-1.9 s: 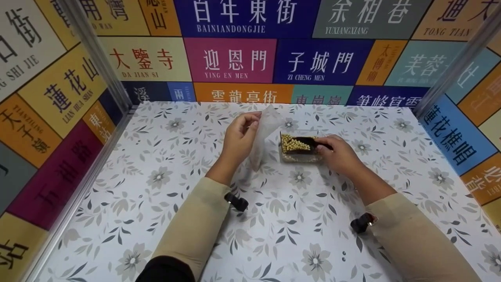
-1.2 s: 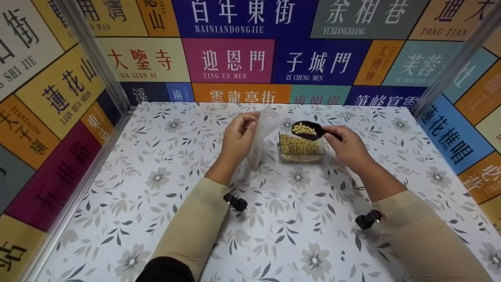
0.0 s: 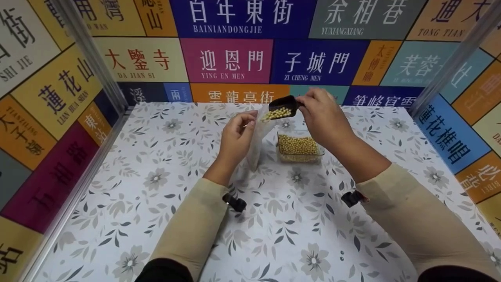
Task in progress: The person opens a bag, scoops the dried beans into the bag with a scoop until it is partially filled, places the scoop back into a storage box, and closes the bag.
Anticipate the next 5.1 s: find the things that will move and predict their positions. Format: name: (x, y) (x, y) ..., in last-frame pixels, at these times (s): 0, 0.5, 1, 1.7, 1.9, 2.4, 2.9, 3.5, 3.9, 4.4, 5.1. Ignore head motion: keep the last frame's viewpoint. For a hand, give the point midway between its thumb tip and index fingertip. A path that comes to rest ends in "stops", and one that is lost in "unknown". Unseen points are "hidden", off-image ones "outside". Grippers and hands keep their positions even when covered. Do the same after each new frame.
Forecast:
black plastic scoop: (284, 108) (286, 107) (307, 111) (311, 136) (309, 138) (304, 139) (300, 140) (296, 141) (296, 140) (304, 137) (310, 124)
right hand: (303, 101) (307, 100) (327, 105) (327, 129) (326, 130) (318, 133) (313, 134) (309, 136) (310, 133) (323, 131) (329, 120)

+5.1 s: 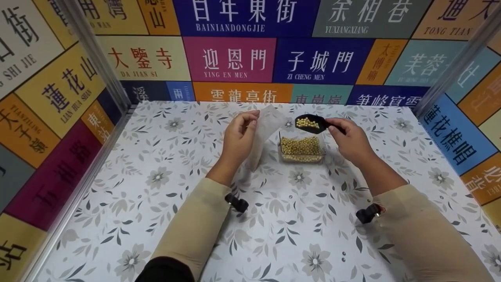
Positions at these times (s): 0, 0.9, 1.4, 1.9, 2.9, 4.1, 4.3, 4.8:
black plastic scoop: (312, 124) (286, 111) (287, 111) (306, 113) (314, 145) (311, 146) (309, 145) (302, 146)
right hand: (332, 120) (306, 102) (307, 102) (328, 107) (333, 138) (325, 140) (322, 140) (314, 143)

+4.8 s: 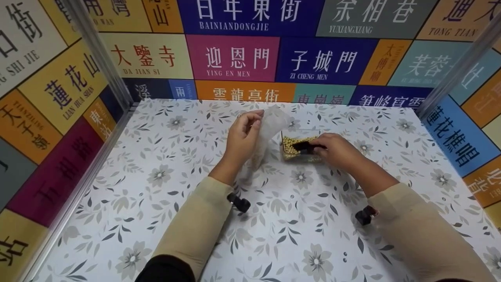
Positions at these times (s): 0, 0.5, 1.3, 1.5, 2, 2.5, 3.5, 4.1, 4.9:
black plastic scoop: (305, 146) (303, 146) (303, 145) (303, 146) (311, 140) (316, 128) (296, 111) (304, 108) (315, 123)
right hand: (316, 143) (314, 141) (316, 140) (318, 140) (329, 135) (336, 124) (316, 104) (326, 101) (335, 116)

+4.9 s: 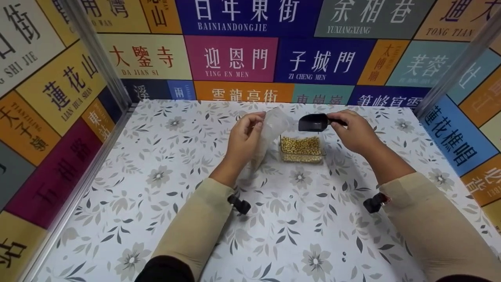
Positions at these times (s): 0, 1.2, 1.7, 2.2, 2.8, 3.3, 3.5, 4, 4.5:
black plastic scoop: (314, 123) (307, 140) (302, 140) (297, 142) (296, 140) (303, 136) (308, 135) (313, 123) (305, 112)
right hand: (333, 116) (321, 132) (315, 133) (310, 135) (311, 133) (321, 132) (325, 131) (333, 119) (327, 107)

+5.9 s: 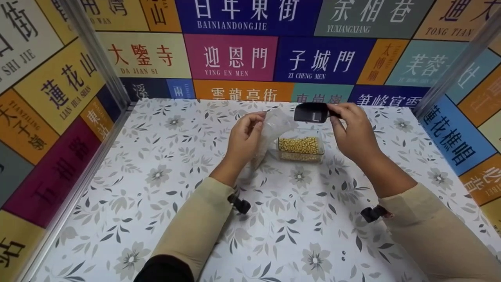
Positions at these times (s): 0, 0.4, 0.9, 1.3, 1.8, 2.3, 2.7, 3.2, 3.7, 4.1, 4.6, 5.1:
black plastic scoop: (312, 114) (313, 135) (311, 145) (310, 146) (304, 145) (298, 146) (296, 146) (295, 144) (301, 141) (312, 134) (315, 118) (297, 114)
right hand: (333, 109) (331, 128) (327, 138) (324, 137) (317, 138) (311, 140) (311, 139) (312, 138) (320, 136) (330, 131) (335, 115) (320, 107)

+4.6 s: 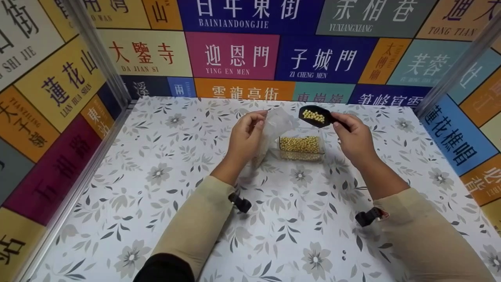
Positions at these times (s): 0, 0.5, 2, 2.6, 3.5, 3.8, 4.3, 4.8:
black plastic scoop: (316, 117) (299, 113) (318, 122) (312, 134) (310, 137) (307, 137) (298, 139) (294, 140)
right hand: (337, 114) (322, 106) (339, 118) (330, 128) (325, 127) (322, 127) (312, 130) (310, 132)

